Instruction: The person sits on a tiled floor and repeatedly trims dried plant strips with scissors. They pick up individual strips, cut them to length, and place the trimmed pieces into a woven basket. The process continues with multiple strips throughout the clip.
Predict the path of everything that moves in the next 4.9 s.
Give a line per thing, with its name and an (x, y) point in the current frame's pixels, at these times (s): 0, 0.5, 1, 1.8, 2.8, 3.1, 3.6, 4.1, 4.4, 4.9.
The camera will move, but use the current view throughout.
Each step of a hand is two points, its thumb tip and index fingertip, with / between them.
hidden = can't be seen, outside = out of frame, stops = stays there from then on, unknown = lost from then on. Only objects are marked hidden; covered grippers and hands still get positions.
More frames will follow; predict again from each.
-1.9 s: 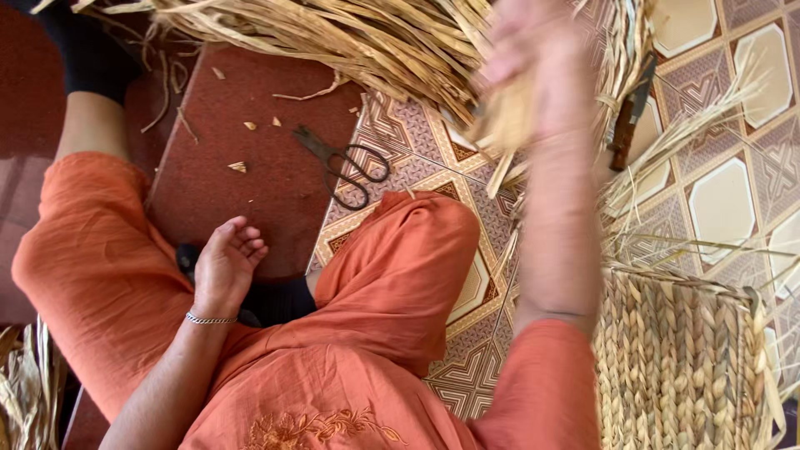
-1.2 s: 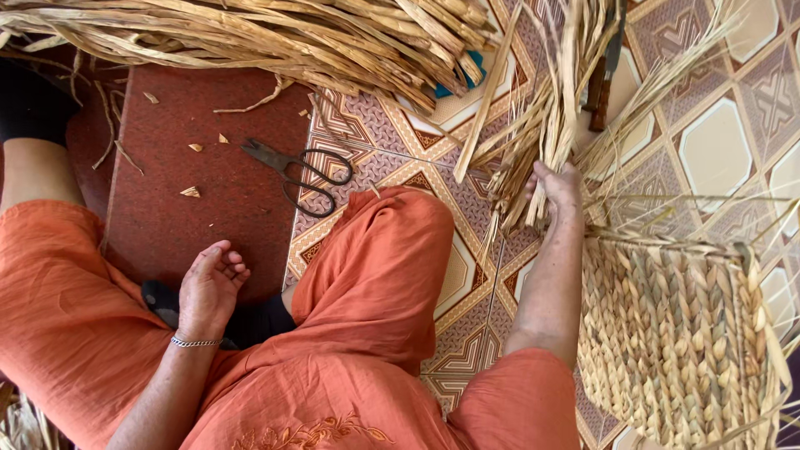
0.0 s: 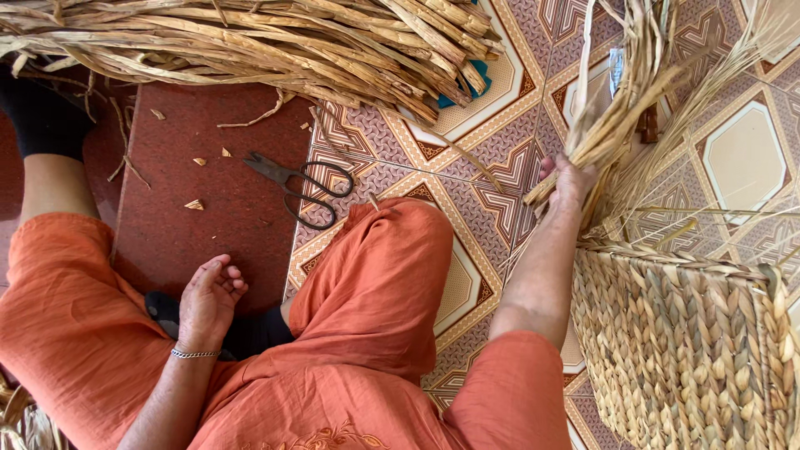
black metal scissors: (298, 184) (298, 184) (298, 184) (298, 184) (351, 129) (347, 132) (337, 143) (328, 158) (333, 155) (329, 161)
small bunch of dried strips: (600, 131) (618, 120) (547, 87) stops
dried plant strip: hidden hidden hidden (211, 171) (146, 268) (150, 267) (156, 270) (164, 279) (116, 266) (102, 251)
left hand: (216, 264)/(226, 260) (234, 263)/(244, 259) (240, 250)/(249, 245) (230, 101)/(230, 87) (245, 121)/(261, 120) (259, 125)/(271, 126) (271, 141)/(273, 136) (203, 134)/(169, 111) (78, 136)/outside (278, 61)/(262, 34)
right hand: (560, 155)/(576, 153) (534, 162)/(589, 152) (472, 151)/(480, 149) (340, 273)/(346, 268) (370, 153)/(367, 126) (356, 145)/(356, 124) (320, 147)/(313, 128) (313, 175)/(312, 143) (331, 179)/(320, 140) (333, 179)/(323, 150)

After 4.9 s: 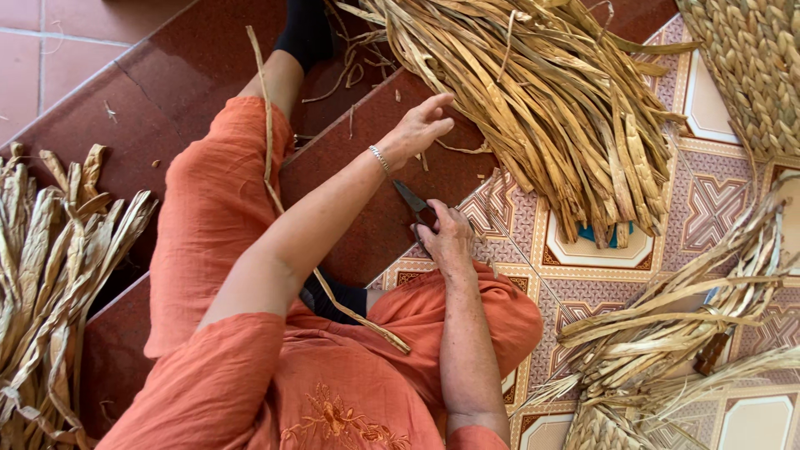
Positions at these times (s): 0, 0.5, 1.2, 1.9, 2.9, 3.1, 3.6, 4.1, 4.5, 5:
black metal scissors: (421, 210) (435, 204) (479, 206) (479, 200) (384, 266) (425, 207) (448, 202) (438, 207) (433, 208) (451, 208)
dried plant strip: hidden hidden (459, 109) (372, 147) (297, 157) (261, 193) (273, 217) (274, 223) (264, 210) (278, 191)
left hand: (455, 121)/(456, 92) (435, 105)/(437, 99) (464, 101)/(452, 99) (369, 114)/(374, 117) (328, 27)/(338, 35) (346, 99)/(354, 103) (352, 157)/(357, 155) (350, 164)/(356, 158) (312, 121)/(319, 119) (255, 82)/(245, 59)
right hand: (418, 228)/(429, 202) (417, 211)/(437, 196) (468, 202)/(477, 195) (467, 196)/(481, 186) (391, 285)/(387, 263) (420, 213)/(424, 195) (440, 197)/(446, 178) (421, 204)/(446, 182) (423, 205)/(432, 197) (439, 197)/(452, 196)

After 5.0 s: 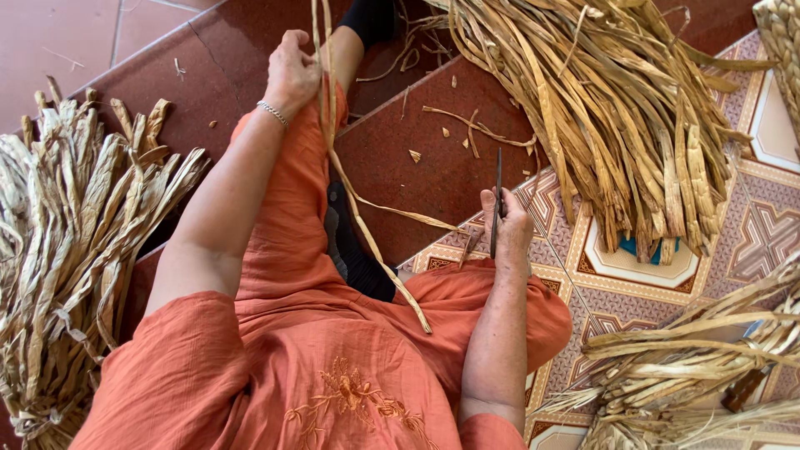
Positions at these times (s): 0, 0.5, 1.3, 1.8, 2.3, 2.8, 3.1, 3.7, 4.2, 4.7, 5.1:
black metal scissors: (498, 204) (501, 204) (518, 193) (479, 219) (508, 200) (472, 195) (466, 197) (442, 167) (459, 175) (444, 208) (462, 199)
dried plant strip: (338, 162) (362, 154) stops
dried plant strip: hidden hidden (495, 88) (448, 107) (407, 148) (354, 197) (353, 203) (341, 203) (314, 189) (371, 174) (371, 174)
left hand: (317, 56)/(311, 32) (455, 108)/(465, 102) (493, 156)/(491, 137) (442, 36)/(450, 48) (431, 137)/(443, 135) (385, 183)/(396, 175) (393, 186)/(394, 169) (381, 194)/(386, 181) (313, 117)/(317, 105) (319, 55)/(297, 12) (435, 53)/(420, 51)
right hand: (484, 192)/(495, 193) (495, 191)/(498, 193) (500, 189)/(519, 180) (459, 230)/(461, 215) (503, 191)/(492, 179) (468, 186)/(457, 176) (460, 187)/(453, 176) (424, 162)/(434, 151) (442, 166)/(450, 165) (427, 215)/(443, 211) (442, 199)/(462, 192)

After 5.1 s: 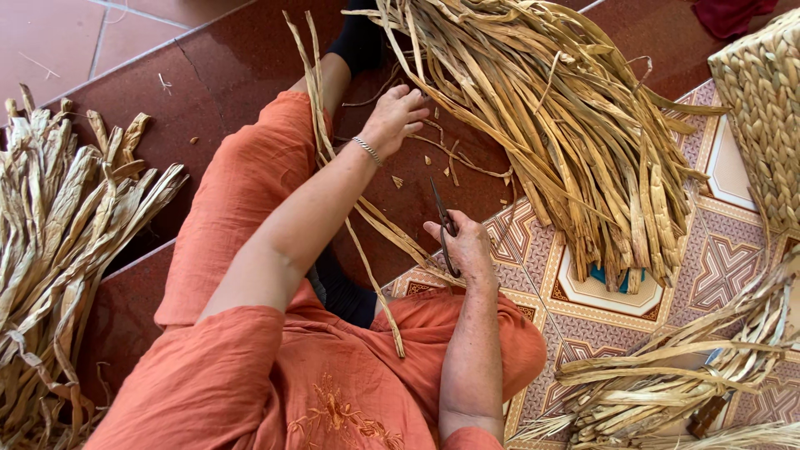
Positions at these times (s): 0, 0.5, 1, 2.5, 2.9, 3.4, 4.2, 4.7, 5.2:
black metal scissors: (444, 225) (458, 211) (482, 210) (533, 210) (502, 211) (486, 212) (448, 219) (443, 221) (450, 216)
dried plant strip: (431, 94) (433, 88) (389, 136) (356, 187) (362, 208) (362, 211) (354, 202) stops
left hand: (422, 86)/(407, 83) (427, 75)/(416, 73) (392, 101)/(393, 109) (401, 186)/(402, 186) (442, 218)/(444, 198) (452, 201)/(455, 189) (438, 175)/(440, 174) (435, 175)/(435, 181) (443, 179)/(439, 186)
right hand: (425, 225)/(444, 219) (443, 207)/(448, 201) (460, 201)/(479, 191) (517, 199)/(533, 194) (476, 206)/(496, 193) (462, 204)/(485, 192) (432, 213)/(451, 188) (433, 209)/(442, 204) (444, 211)/(442, 209)

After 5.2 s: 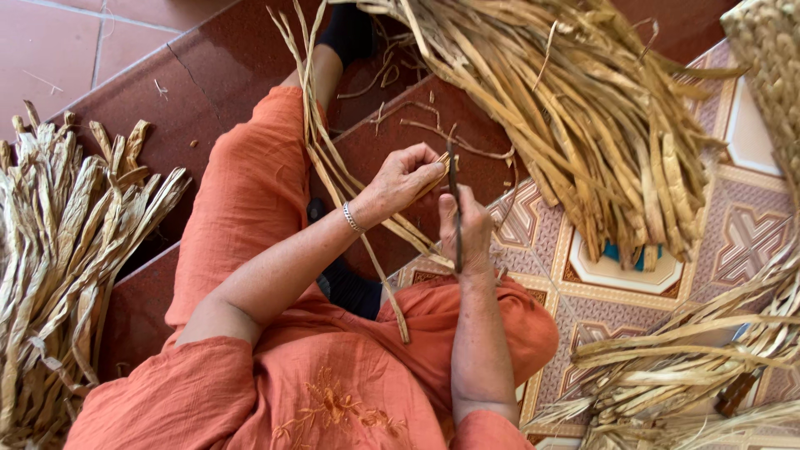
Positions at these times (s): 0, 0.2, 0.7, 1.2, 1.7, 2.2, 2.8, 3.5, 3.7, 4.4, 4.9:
black metal scissors: (455, 202) (496, 204) (601, 244) (501, 209) (478, 216) (465, 215) (567, 232) (531, 214) (503, 207) (460, 213) (458, 214)
dried plant strip: (335, 198) (335, 198) (335, 198) (335, 198) (335, 198) (335, 198) (335, 198) (343, 208) (342, 199) (339, 183) (338, 180)
dried plant strip: (350, 194) (350, 194) (369, 217) (356, 196) (354, 194) (351, 191) (350, 191) (350, 188) (350, 182) (350, 168) (350, 164)
dried plant strip: (350, 194) (346, 205) (358, 207) (352, 190) (350, 188) (347, 184) (338, 205) (342, 208) (342, 201) (343, 187) (343, 183)
left hand: (445, 164)/(442, 172) (452, 192)/(447, 185) (461, 285)/(469, 275) (460, 183)/(465, 184) (454, 177)/(456, 178) (452, 172)/(454, 174) (445, 264)/(458, 230) (445, 235)/(446, 222) (453, 216)/(450, 208) (446, 166)/(447, 161) (443, 166)/(445, 163)
right hand: (448, 197)/(447, 195) (503, 194)/(482, 195) (634, 243)/(595, 222) (503, 203)/(473, 189) (463, 203)/(463, 187) (452, 207)/(455, 194) (600, 227)/(560, 216) (535, 205)/(510, 195) (463, 205)/(482, 188) (444, 205)/(456, 179) (437, 202)/(461, 179)

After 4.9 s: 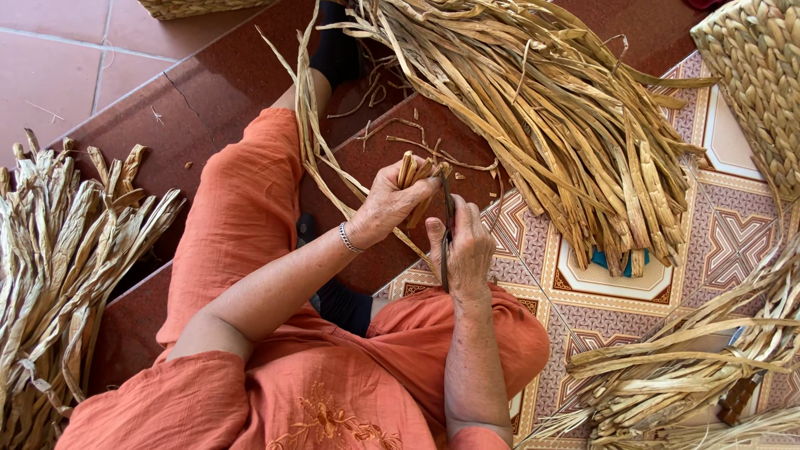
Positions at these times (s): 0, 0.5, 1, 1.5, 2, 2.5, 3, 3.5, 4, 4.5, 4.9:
black metal scissors: (446, 225) (445, 226) (513, 227) (529, 233) (469, 229) (437, 193) (409, 216) stops
dried plant strip: (334, 198) (334, 198) (338, 204) (333, 207) (342, 196) (363, 188) (392, 177) (415, 234) (371, 211) (329, 231) (353, 227)
dried plant strip: (348, 179) (348, 179) (348, 179) (364, 200) (361, 173) (345, 148) (362, 167) (383, 228) (336, 208) (272, 211) (330, 223)
dried plant strip: (345, 183) (345, 183) (342, 204) (343, 211) (350, 189) (377, 172) (398, 169) (421, 230) (379, 213) (344, 222) (354, 230)
dried plant strip: (339, 201) (338, 201) (338, 207) (337, 216) (345, 189) (375, 177) (396, 173) (418, 229) (375, 207) (338, 217) (350, 226)
left hand: (435, 182)/(437, 179) (434, 183)/(437, 187) (442, 211)/(443, 210) (433, 282)/(438, 281) (461, 212)/(457, 198) (502, 239)/(497, 225) (487, 293)/(509, 237) (375, 120)/(388, 124) (293, 50)/(305, 52) (279, 53)/(295, 63) (284, 65)/(301, 82)
right hand: (430, 217)/(452, 194) (434, 219)/(448, 203) (515, 214)/(493, 216) (518, 217)/(510, 220) (459, 231)/(470, 206) (455, 213)/(463, 196) (504, 216)/(491, 205) (493, 289)/(485, 285) (465, 296)/(461, 290) (463, 295)/(409, 297) (604, 322)/(621, 313)

